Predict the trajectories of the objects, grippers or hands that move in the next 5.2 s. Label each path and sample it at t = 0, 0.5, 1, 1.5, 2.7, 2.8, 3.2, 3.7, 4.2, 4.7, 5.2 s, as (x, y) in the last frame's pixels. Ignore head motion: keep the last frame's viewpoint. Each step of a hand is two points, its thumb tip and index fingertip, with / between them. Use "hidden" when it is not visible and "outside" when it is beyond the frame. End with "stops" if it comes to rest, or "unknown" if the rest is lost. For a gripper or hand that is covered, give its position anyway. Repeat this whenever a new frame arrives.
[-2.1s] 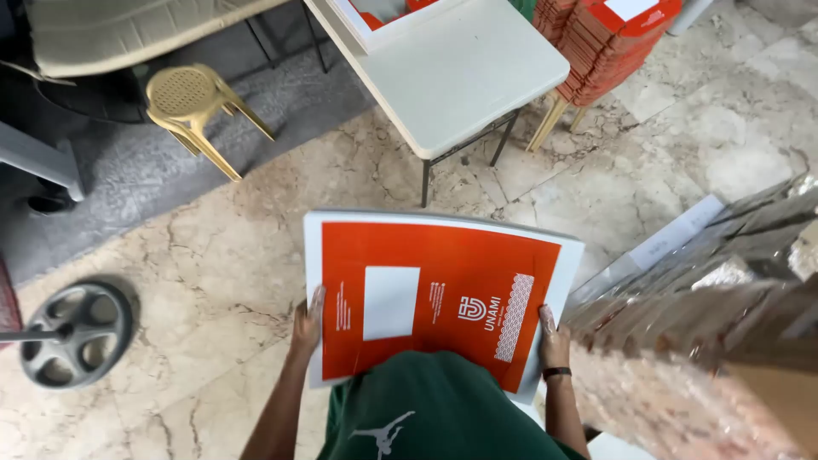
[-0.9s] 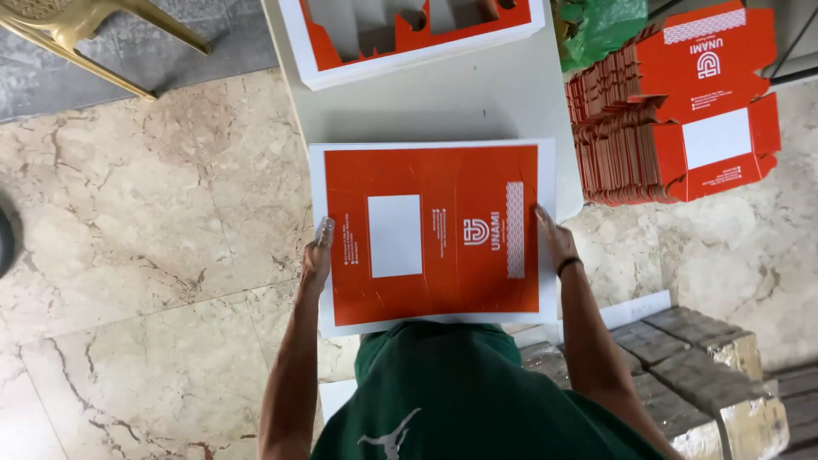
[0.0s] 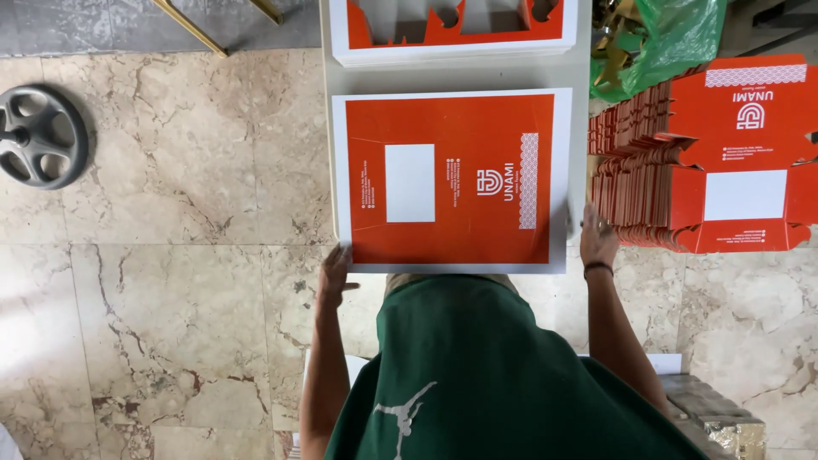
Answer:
left hand: (350, 243)/(341, 243) (349, 243)/(343, 238) (358, 242)/(349, 239) (362, 246)/(345, 236) (349, 243)/(341, 233) (347, 242)/(343, 234) (359, 240)/(345, 229) (368, 231)/(347, 227) (369, 230)/(345, 227) (353, 235)/(341, 227) (350, 237)/(339, 227)
right hand: (586, 202)/(589, 216) (551, 237)/(560, 242) (560, 235)/(566, 238) (559, 242)/(567, 241) (555, 241)/(571, 241) stops

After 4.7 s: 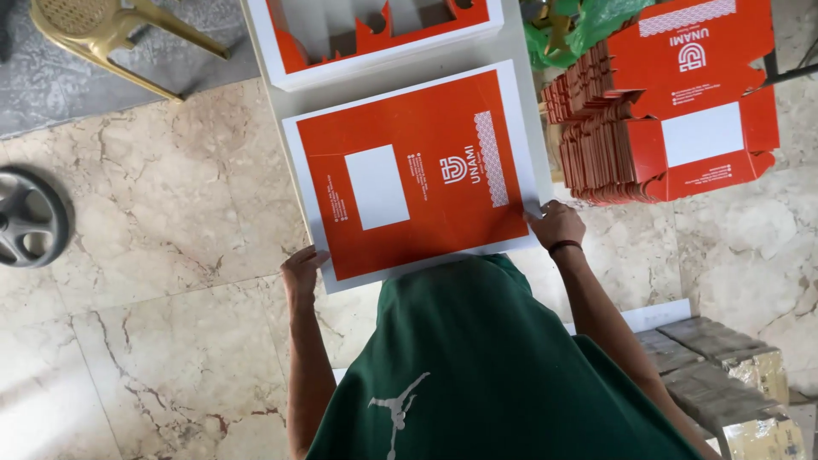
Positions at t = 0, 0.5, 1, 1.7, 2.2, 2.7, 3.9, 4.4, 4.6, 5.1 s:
stack of red and white printed sheets: (415, 175) (418, 173) (412, 176) (401, 164) stops
bunch of die-cut sheets with white borders: hidden hidden hidden (408, 198) (418, 196) (425, 191) (421, 194) (429, 191) (429, 201) (440, 210)
left hand: (329, 252)/(317, 246) (327, 254)/(315, 247) (333, 260)/(338, 256) (323, 291)/(311, 275) (514, 225)/(476, 173) (496, 222)/(478, 166) (461, 195)/(486, 160) (413, 254)/(466, 238) (421, 272)/(476, 240) (428, 257)/(484, 239)
right hand: (523, 216)/(541, 213) (523, 215)/(542, 212) (554, 212)/(554, 226) (510, 246)/(513, 248) (522, 242)/(525, 253) (531, 224)/(532, 234) (605, 215)/(590, 215) (459, 266)/(457, 278) (457, 261)/(455, 256) (473, 260)/(464, 279)

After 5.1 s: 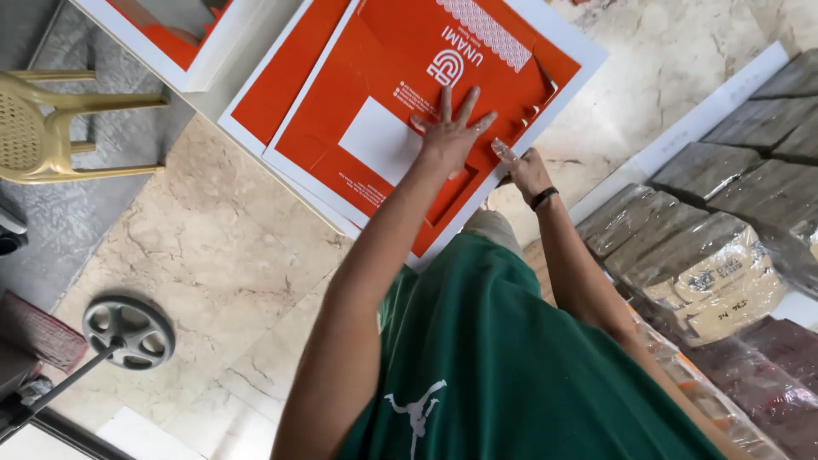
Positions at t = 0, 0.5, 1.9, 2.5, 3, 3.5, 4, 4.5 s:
bunch of die-cut sheets with white borders: (428, 109) (434, 104) (427, 101) (438, 100) (429, 104) (462, 115) (433, 127) (390, 123)
left hand: (446, 167)/(495, 110) (455, 138)/(486, 80) (411, 206)/(427, 143) (410, 201)/(400, 127) (354, 118)/(312, 89) (405, 213)/(383, 187) (338, 144)/(285, 105) (358, 220)/(310, 222)
right hand: (495, 140)/(496, 166) (488, 143)/(515, 170) (440, 215)/(438, 211) (421, 248)/(421, 225) (449, 199)/(447, 204) (560, 150)/(583, 131) (528, 60)/(558, 40) outside

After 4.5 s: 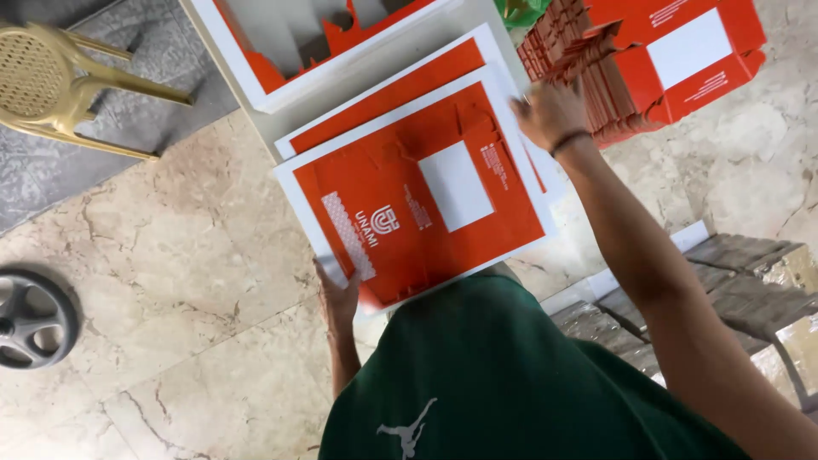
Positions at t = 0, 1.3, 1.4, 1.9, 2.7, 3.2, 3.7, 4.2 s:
bunch of die-cut sheets with white borders: (415, 198) (413, 192) (417, 192) (418, 189) (426, 196) (441, 190) (440, 187) (429, 198)
left hand: (359, 270)/(313, 259) (514, 216)/(499, 159) (515, 212)/(500, 158) (500, 240)/(500, 175) (510, 229)/(513, 168) (510, 203)/(500, 162) (523, 194)/(480, 136) (461, 257)/(443, 197)
right hand: (506, 109)/(519, 92) (522, 171)/(529, 187) (520, 180)/(533, 198) (507, 229)/(510, 232) (522, 231)/(525, 240) (556, 206)/(547, 214) (542, 211)/(544, 203) (471, 263)/(469, 259)

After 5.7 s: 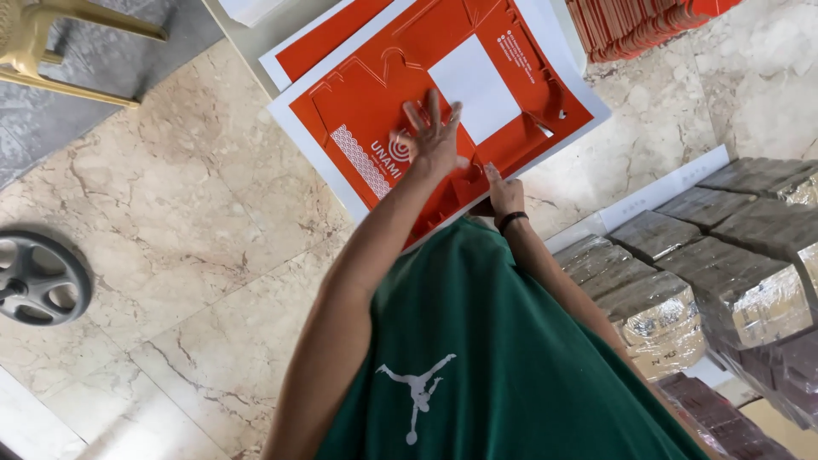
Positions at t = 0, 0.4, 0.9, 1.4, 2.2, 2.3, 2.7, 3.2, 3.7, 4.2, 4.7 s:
bunch of die-cut sheets with white borders: (437, 109) (441, 103) (429, 107) (426, 98) (448, 103) (462, 114) (452, 104) (418, 8) outside outside outside
left hand: (459, 156)/(463, 103) (462, 159)/(459, 93) (443, 142)/(423, 99) (396, 207)/(354, 210) (374, 208)/(343, 210) (376, 204)/(342, 205) (378, 197)/(343, 195) (336, 139)/(290, 137) outside outside outside
right hand: (481, 154)/(486, 195) (485, 157)/(488, 191) (510, 171)/(504, 200) (530, 68)/(556, 35) (535, 46)/(553, 23) (537, 46)/(552, 22) (540, 47)/(556, 24) outside outside outside outside

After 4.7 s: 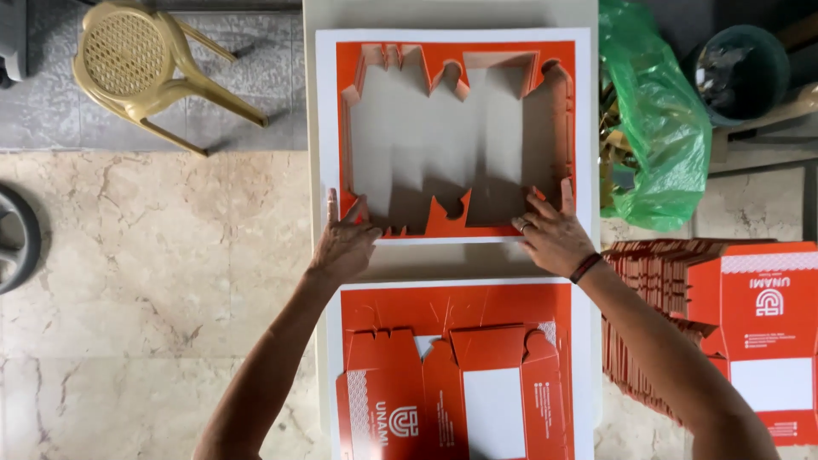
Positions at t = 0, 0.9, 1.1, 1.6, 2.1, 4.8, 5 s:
stack of red and white printed sheets: (458, 373) (458, 373) (458, 373) (458, 373) (458, 373) (453, 354) (452, 349)
bunch of die-cut sheets with white borders: (455, 138) (476, 225) stops
bunch of red flat box blanks: (454, 402) (455, 401) (441, 396) (436, 443) (589, 437) outside outside
left hand: (375, 243)/(380, 237) (371, 444)/(335, 413) (354, 437)/(325, 409) outside (514, 402)/(517, 373) outside/(367, 425) outside/(326, 424)
right hand: (518, 245)/(516, 223) (541, 432)/(571, 408) (530, 427)/(556, 402) (537, 443)/(543, 424) outside unknown

